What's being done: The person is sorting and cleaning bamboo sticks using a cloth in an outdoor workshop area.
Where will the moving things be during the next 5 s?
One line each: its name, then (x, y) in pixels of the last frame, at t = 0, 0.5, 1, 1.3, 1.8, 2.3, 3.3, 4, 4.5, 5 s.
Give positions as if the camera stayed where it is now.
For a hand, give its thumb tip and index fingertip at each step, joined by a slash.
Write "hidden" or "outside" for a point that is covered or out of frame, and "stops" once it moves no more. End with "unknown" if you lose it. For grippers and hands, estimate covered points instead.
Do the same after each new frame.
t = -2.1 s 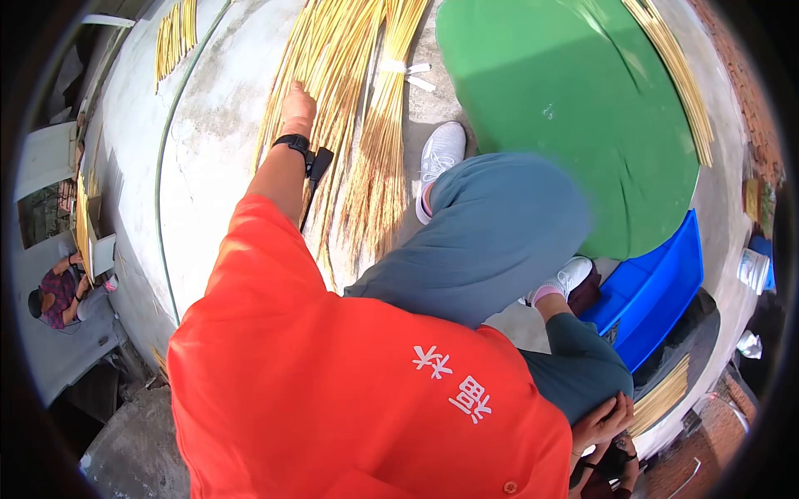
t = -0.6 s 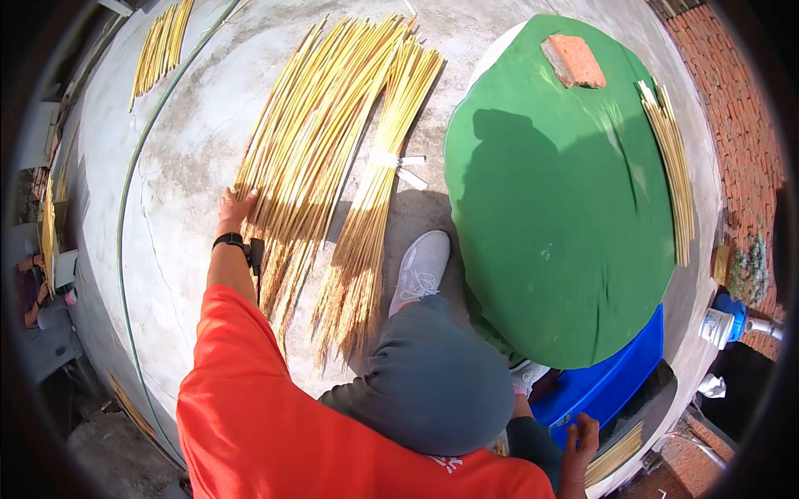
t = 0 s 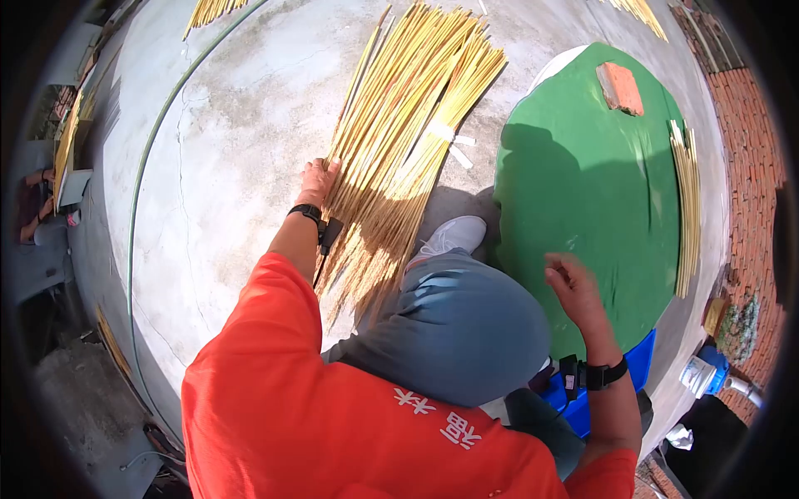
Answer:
large loose bundle of bamboo sticks: (378, 143) (378, 135) (379, 126) (374, 141) (396, 136) (386, 133) (552, 151) (587, 173) (602, 177) (602, 177)
left hand: (339, 160)/(320, 158) (413, 169)/(417, 151) (410, 162)/(408, 155) (346, 114)/(327, 109) (390, 138)/(381, 152) (401, 152)/(397, 145) (560, 182)/(591, 157) (620, 191)/(642, 190) (529, 131)/(541, 115) (430, 119)/(423, 116)
right hand: (549, 273)/(549, 259) (453, 204)/(450, 190) (408, 148)/(419, 141) (396, 142)/(420, 140) (398, 137)/(420, 139) (406, 133)/(403, 123) (581, 188)/(586, 158) (623, 225)/(599, 210) (611, 220)/(595, 215) (591, 238)/(584, 238)

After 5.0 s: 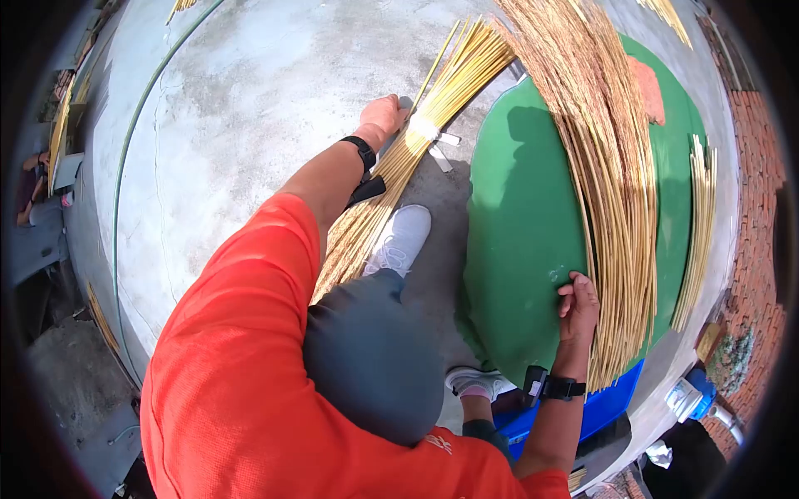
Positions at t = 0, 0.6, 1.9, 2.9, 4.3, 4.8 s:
bamboo bundle tied with white strap: (402, 162) (402, 162) (400, 168) outside stops
single short bamboo stick: (429, 77) (358, 67) outside hidden hidden hidden
maroon cloth: (507, 399) (507, 399) (507, 399) (507, 399) outside (475, 489)
left hand: (405, 110)/(397, 106) (367, 70)/(364, 74) (374, 215)/(360, 169) (342, 456)/(346, 357) outside outside
right hand: (581, 273)/(573, 270) (581, 273)/(572, 270) (616, 397)/(634, 385) (420, 435)/(424, 432) outside outside

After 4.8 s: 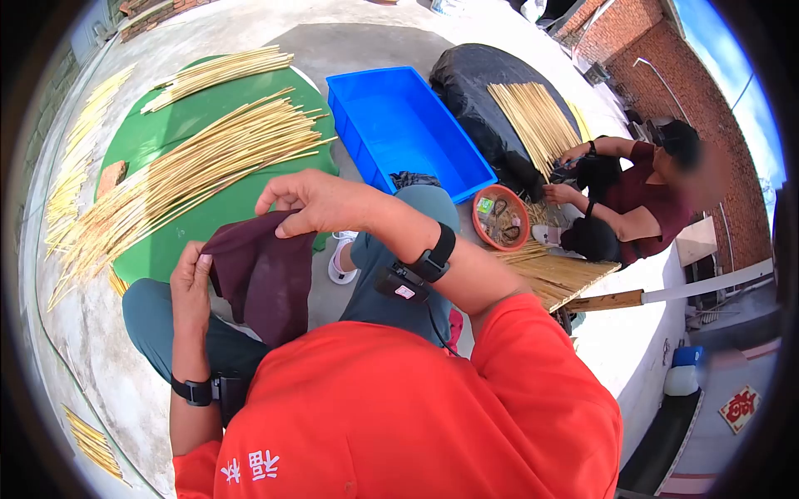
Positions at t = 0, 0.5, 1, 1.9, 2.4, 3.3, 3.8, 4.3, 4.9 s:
maroon cloth: (265, 272) (233, 288) (284, 232) (244, 253) (266, 255) (265, 249) (282, 214) (280, 181) (273, 206)
left hand: (208, 247)/(216, 250) (205, 250)/(210, 256) (232, 267)/(222, 256) (186, 236)/(219, 217) (238, 257)/(242, 224) (222, 230)/(241, 222) (175, 208)/(177, 208) (151, 242)/(151, 227) (149, 242)/(151, 230)
right hand: (282, 233)/(264, 215) (244, 232)/(244, 235) (264, 192)/(260, 196) (283, 216)/(278, 220) (272, 243)/(263, 238) (265, 227)/(257, 229) (281, 161)/(261, 172) (270, 154)/(260, 158) (258, 172)/(250, 178)

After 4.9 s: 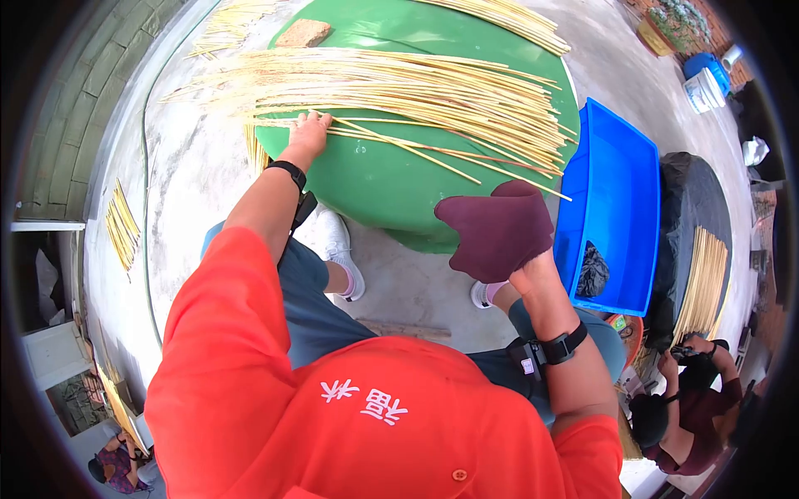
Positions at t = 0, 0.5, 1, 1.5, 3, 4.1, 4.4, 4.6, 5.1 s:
maroon cloth: (499, 231) (481, 238) (477, 239) (472, 244) (509, 177) (640, 210) (648, 211) (640, 205) (629, 207)
pair of bamboo sticks, one red-streaked: (399, 141) (392, 126) (378, 125) (392, 105) (455, 82) (342, 124) (394, 161) (403, 159) (391, 167)
left hand: (318, 132)/(328, 120) (329, 127)/(330, 122) (292, 124)/(293, 124) (284, 124)/(288, 124) (343, 110)/(351, 85) (194, 158)/(195, 159) (257, 152)/(257, 152) (297, 143)/(296, 142) (323, 154)/(324, 145)
right hand: (521, 200)/(503, 191) (476, 223)/(470, 211) (463, 233)/(461, 224) (472, 215)/(462, 217) (536, 144)/(521, 139) (671, 197)/(666, 181) (677, 195)/(671, 176) (667, 194)/(662, 177) (646, 210)/(647, 183)

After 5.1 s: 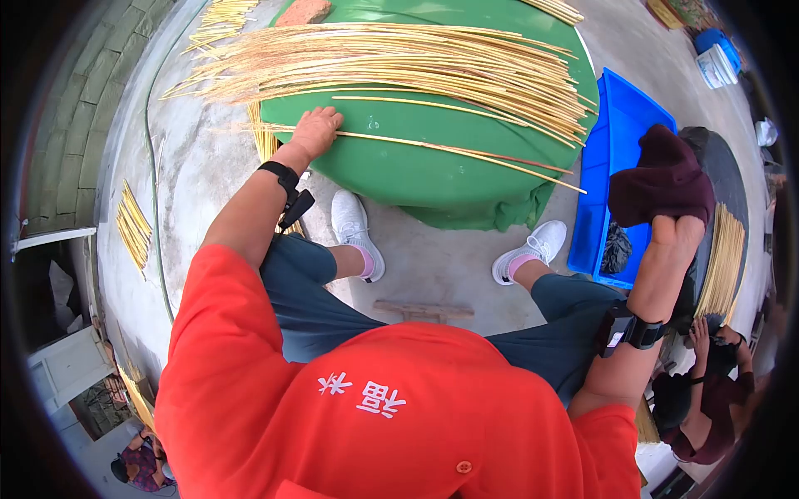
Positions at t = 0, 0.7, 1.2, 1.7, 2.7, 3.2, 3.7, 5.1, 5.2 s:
maroon cloth: (662, 181) (649, 181) (642, 184) (637, 181) (628, 179) (629, 187) (587, 183) (642, 174) (644, 177)
pair of bamboo sticks, one red-streaked: (406, 142) (433, 158) stops
small bunch of bamboo sticks: hidden hidden (397, 102) (397, 81) (447, 92) (462, 57) (565, 171) (437, 102) (441, 103)
left hand: (333, 133)/(334, 123) (362, 103)/(363, 93) (348, 100)/(351, 97) (352, 74)/(352, 71) (444, 108)/(424, 91) (448, 72)/(438, 74) (546, 181)/(512, 175) (365, 107)/(351, 105) (372, 110)/(359, 107)
right hand: (680, 185)/(679, 156) (671, 186)/(672, 155) (680, 169)/(666, 150) (663, 162)/(650, 147) (653, 158)/(647, 152) (647, 153)/(637, 145) (614, 144)/(609, 139) (664, 152)/(650, 136) (667, 152)/(652, 134)

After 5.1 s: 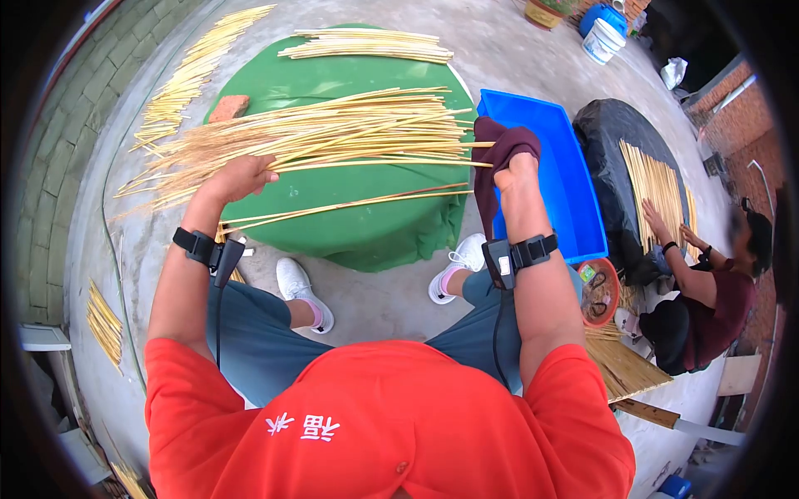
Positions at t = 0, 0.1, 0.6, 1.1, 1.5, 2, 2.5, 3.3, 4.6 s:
maroon cloth: (502, 152) (500, 152) (473, 159) (503, 143) (474, 157) (492, 155) (517, 133) (539, 150) (515, 158)
small bunch of bamboo sticks: (325, 157) (328, 158) (328, 167) (329, 180) (330, 180) (315, 151) (320, 171) (342, 198) (331, 189)
left hand: (276, 172)/(268, 173) (282, 173)/(274, 174) (295, 180)/(290, 183) (295, 190)/(284, 193) (295, 191)/(281, 194) (302, 166)/(287, 177) (313, 178)/(298, 175) (356, 201)/(349, 193) (318, 191)/(326, 183)
right hand: (512, 125)/(498, 120) (511, 123)/(495, 117) (479, 122)/(465, 123) (499, 117)/(491, 117) (492, 141)/(477, 148) (503, 129)/(484, 125) (578, 119)/(565, 107) (557, 121)/(545, 116) (542, 125)/(522, 119)

